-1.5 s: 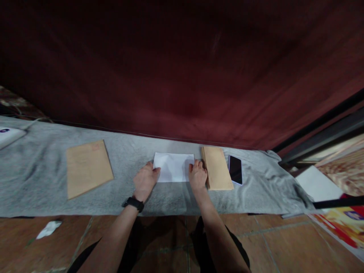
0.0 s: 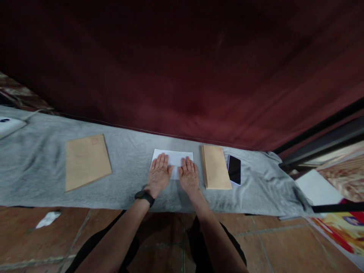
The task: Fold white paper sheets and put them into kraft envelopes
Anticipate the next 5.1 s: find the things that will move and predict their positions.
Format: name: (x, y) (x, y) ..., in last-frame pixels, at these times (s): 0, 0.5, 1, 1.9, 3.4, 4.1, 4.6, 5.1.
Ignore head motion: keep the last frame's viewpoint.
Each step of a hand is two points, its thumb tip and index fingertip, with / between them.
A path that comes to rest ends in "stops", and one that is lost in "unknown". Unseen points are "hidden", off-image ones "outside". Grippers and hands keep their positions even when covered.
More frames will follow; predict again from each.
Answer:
white paper sheet: (173, 165) (173, 165) (172, 164) (171, 165) (170, 173) (171, 173) stops
left hand: (171, 167)/(167, 157) (165, 165)/(160, 155) (170, 169)/(173, 158) (157, 166)/(151, 155) (157, 174)/(157, 157) (181, 173)/(179, 162) (169, 172)/(164, 160) (164, 173)/(158, 160)
right hand: (181, 169)/(183, 160) (187, 165)/(190, 157) (171, 159)/(172, 154) (185, 166)/(192, 158) (188, 169)/(188, 161) (174, 178)/(174, 165) (182, 174)/(186, 164) (184, 176)/(188, 164)

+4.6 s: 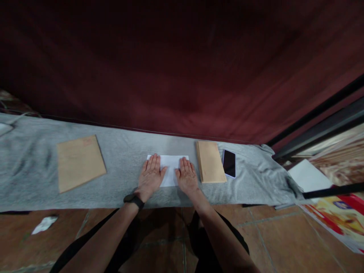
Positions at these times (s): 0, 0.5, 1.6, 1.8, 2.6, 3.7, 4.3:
left hand: (164, 169)/(159, 157) (159, 170)/(153, 158) (167, 180)/(167, 168) (167, 181)/(167, 169) (164, 181)/(165, 169) (167, 173)/(168, 163) (157, 168)/(153, 157)
right hand: (178, 170)/(181, 160) (180, 172)/(183, 161) (172, 177)/(172, 166) (172, 177)/(172, 166) (176, 178)/(176, 167) (171, 174)/(172, 164) (180, 167)/(184, 158)

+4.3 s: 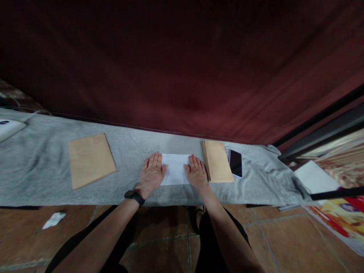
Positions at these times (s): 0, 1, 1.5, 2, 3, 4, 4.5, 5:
white paper sheet: (175, 169) (175, 169) (175, 172) (173, 168) (176, 172) (172, 176) stops
left hand: (165, 166)/(161, 156) (164, 168)/(159, 157) (160, 165)/(151, 152) (162, 162)/(160, 157) (161, 183)/(164, 186) (161, 182)/(168, 177) (178, 177)/(176, 164) (171, 176)/(167, 163)
right hand: (187, 166)/(190, 157) (189, 164)/(193, 155) (192, 164)/(196, 157) (192, 157)/(192, 159) (175, 166)/(172, 159) (185, 167)/(189, 157) (184, 166)/(187, 157) (178, 169)/(179, 158)

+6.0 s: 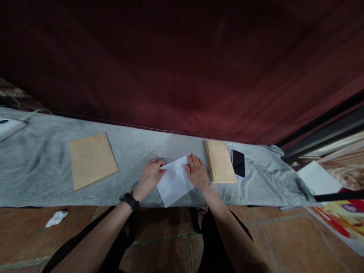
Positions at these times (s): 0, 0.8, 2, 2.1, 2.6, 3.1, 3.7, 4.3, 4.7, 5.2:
white paper sheet: (176, 180) (170, 159) (167, 168) (169, 168) (168, 166) stops
left hand: (163, 170)/(165, 167) (168, 178)/(167, 170) (158, 156)/(148, 144) (159, 158)/(150, 145) (179, 194)/(180, 175) (160, 191)/(172, 184) (160, 187)/(163, 186) (154, 173)/(153, 178) (153, 173)/(153, 177) (153, 168)/(153, 169)
right hand: (186, 166)/(189, 157) (188, 163)/(190, 153) (185, 182)/(178, 173) (187, 181)/(179, 172) (189, 182)/(177, 172) (188, 181)/(182, 182) (187, 178)/(183, 178) (185, 166)/(184, 169) (183, 165)/(184, 167) (181, 161)/(184, 161)

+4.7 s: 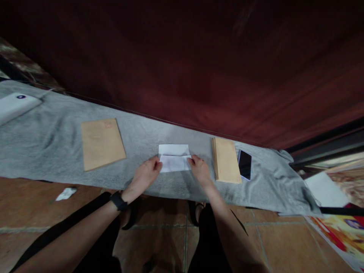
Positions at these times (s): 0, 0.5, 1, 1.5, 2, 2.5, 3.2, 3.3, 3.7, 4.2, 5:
left hand: (159, 164)/(159, 167) (159, 158)/(158, 160) (159, 152)/(158, 153) (159, 152)/(158, 151) (161, 151)/(160, 148) (179, 159)/(174, 148) (169, 160)/(164, 149) (169, 160)/(164, 149) (166, 161)/(165, 149) (169, 158)/(164, 148) (178, 159)/(176, 149)
right hand: (189, 160)/(189, 161) (187, 155)/(190, 155) (187, 150)/(190, 150) (176, 154)/(174, 149) (169, 159)/(172, 148) (171, 162)/(171, 150) (189, 158)/(191, 149) (188, 158)/(190, 148) (171, 161)/(173, 151) (179, 158)/(184, 148) (182, 159)/(185, 149)

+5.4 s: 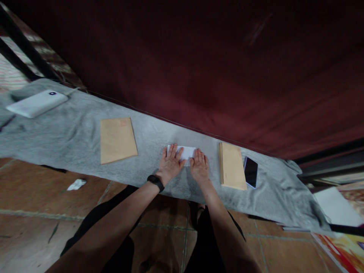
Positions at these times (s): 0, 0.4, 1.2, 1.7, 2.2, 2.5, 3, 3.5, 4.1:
white paper sheet: (183, 155) (181, 155) (182, 155) (182, 152) (194, 150) (186, 159) stops
left hand: (185, 160)/(182, 149) (181, 161)/(181, 150) (172, 156)/(169, 144) (175, 154)/(169, 140) (183, 157)/(177, 145) (175, 157)/(171, 140) (173, 155)/(176, 140) (173, 156)/(179, 146) (193, 174)/(189, 159)
right hand: (192, 160)/(196, 151) (184, 163)/(183, 154) (191, 163)/(195, 153) (185, 164)/(190, 151) (200, 154)/(194, 151) (200, 159)/(198, 160) (199, 166)/(199, 160) (188, 168)/(189, 158) (189, 171)/(189, 159)

